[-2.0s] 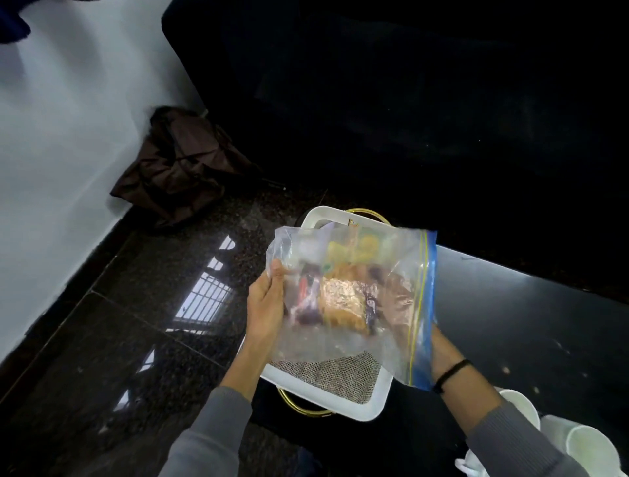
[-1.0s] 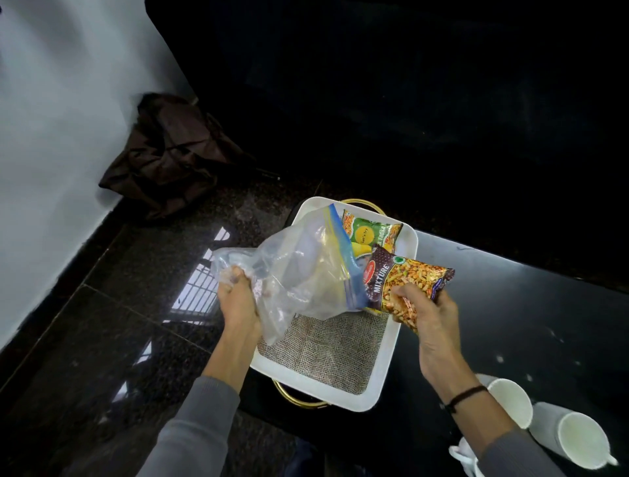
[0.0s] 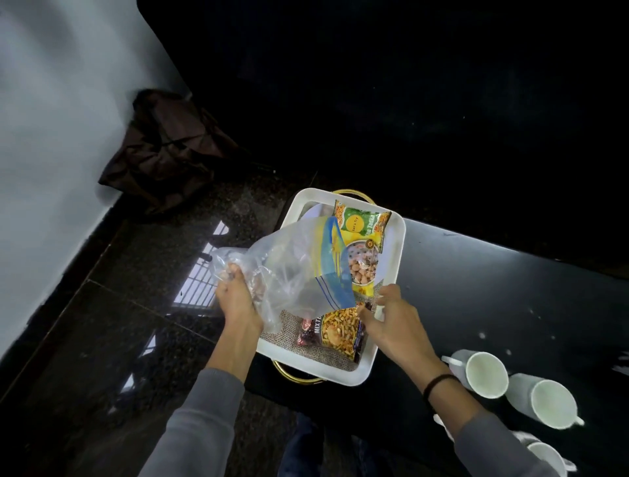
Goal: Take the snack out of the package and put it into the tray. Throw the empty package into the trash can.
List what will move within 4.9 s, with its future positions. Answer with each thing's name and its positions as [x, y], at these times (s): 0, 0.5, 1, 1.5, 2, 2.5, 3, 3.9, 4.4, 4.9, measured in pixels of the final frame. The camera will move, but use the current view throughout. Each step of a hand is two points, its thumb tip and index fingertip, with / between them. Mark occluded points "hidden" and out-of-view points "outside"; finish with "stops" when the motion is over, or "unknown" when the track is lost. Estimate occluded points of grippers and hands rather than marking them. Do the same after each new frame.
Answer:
clear zip bag with blue seal: [290, 270] [352, 261] [485, 279] [510, 325] [521, 320] outside outside outside outside outside
left hand: [238, 265]/[242, 269] [286, 240]/[275, 244] [462, 297]/[476, 229] outside/[550, 209] outside/[613, 231] outside outside outside outside outside
right hand: [359, 304]/[375, 293] [483, 237]/[424, 221] [518, 328]/[592, 224] [615, 321]/[599, 311] outside/[611, 274] unknown

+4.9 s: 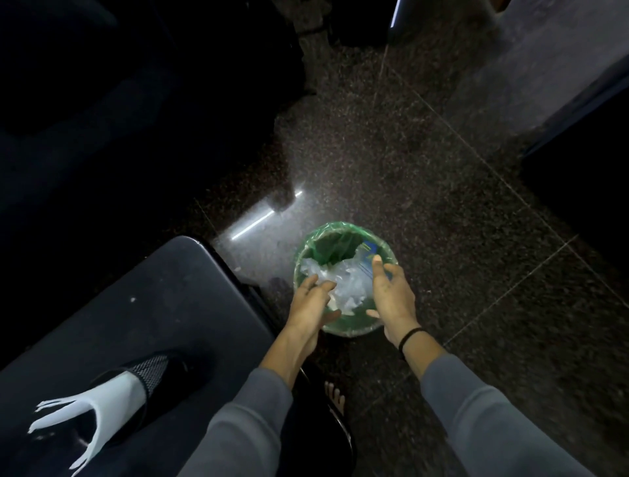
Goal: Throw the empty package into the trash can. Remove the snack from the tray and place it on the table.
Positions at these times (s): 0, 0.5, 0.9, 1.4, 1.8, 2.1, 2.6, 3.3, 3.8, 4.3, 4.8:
clear zip bag with blue seal: [346, 278] [338, 295] [338, 295] [338, 295] hidden hidden hidden hidden hidden hidden hidden
left hand: [334, 283]/[319, 275] [327, 293]/[330, 286] [284, 319]/[293, 314] outside outside outside outside outside outside outside outside
right hand: [376, 255]/[382, 263] [357, 271]/[354, 282] [303, 304]/[301, 304] outside outside outside outside outside outside outside outside

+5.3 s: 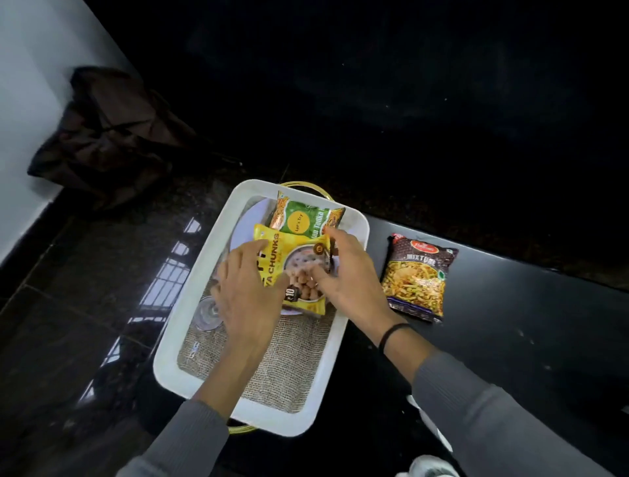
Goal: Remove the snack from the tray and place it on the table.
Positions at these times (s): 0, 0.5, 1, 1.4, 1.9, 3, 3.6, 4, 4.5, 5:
yellow Zoff soya chunks packet: [292, 269] [285, 278] [297, 275] [331, 291] [441, 290] [495, 303] stops
green snack packet: [307, 220] [307, 220] [307, 220] [307, 220] [307, 220] [307, 220] [307, 220] [307, 220] [292, 234] [290, 243]
left hand: [288, 272]/[266, 243] [274, 282]/[262, 276] [289, 272]/[286, 254] [340, 267]/[324, 239] [449, 301]/[432, 285] [448, 302]/[447, 262] [439, 297]/[438, 257] [317, 260]/[308, 233] [277, 257]/[273, 250] [286, 230]/[284, 233]
right hand: [311, 262]/[324, 224] [298, 260]/[320, 256] [299, 297]/[302, 272] [347, 278]/[344, 271] [464, 273]/[446, 281] [467, 324]/[483, 283] [446, 312]/[456, 287] [327, 275]/[340, 237] [299, 265]/[310, 234] [284, 243]/[302, 223]

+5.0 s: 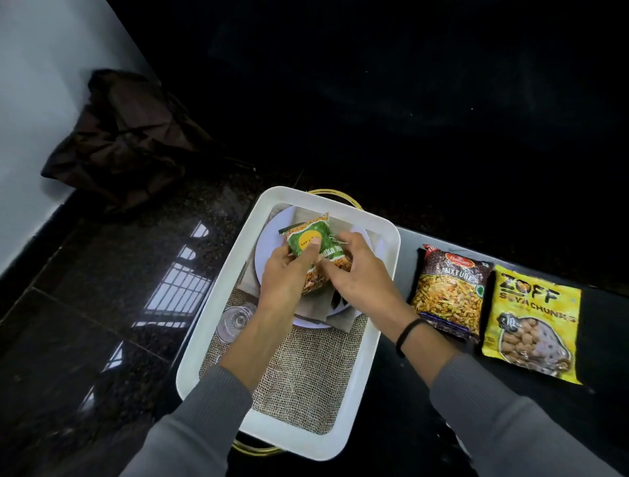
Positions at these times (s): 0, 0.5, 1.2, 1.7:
green snack packet: [316, 253] [364, 263] [621, 347] [608, 348]
left hand: [318, 239]/[312, 242] [378, 288]/[367, 256] outside/[605, 334] [544, 322]/[529, 290]
right hand: [316, 253]/[332, 233] [362, 304]/[373, 271] outside/[623, 358] outside

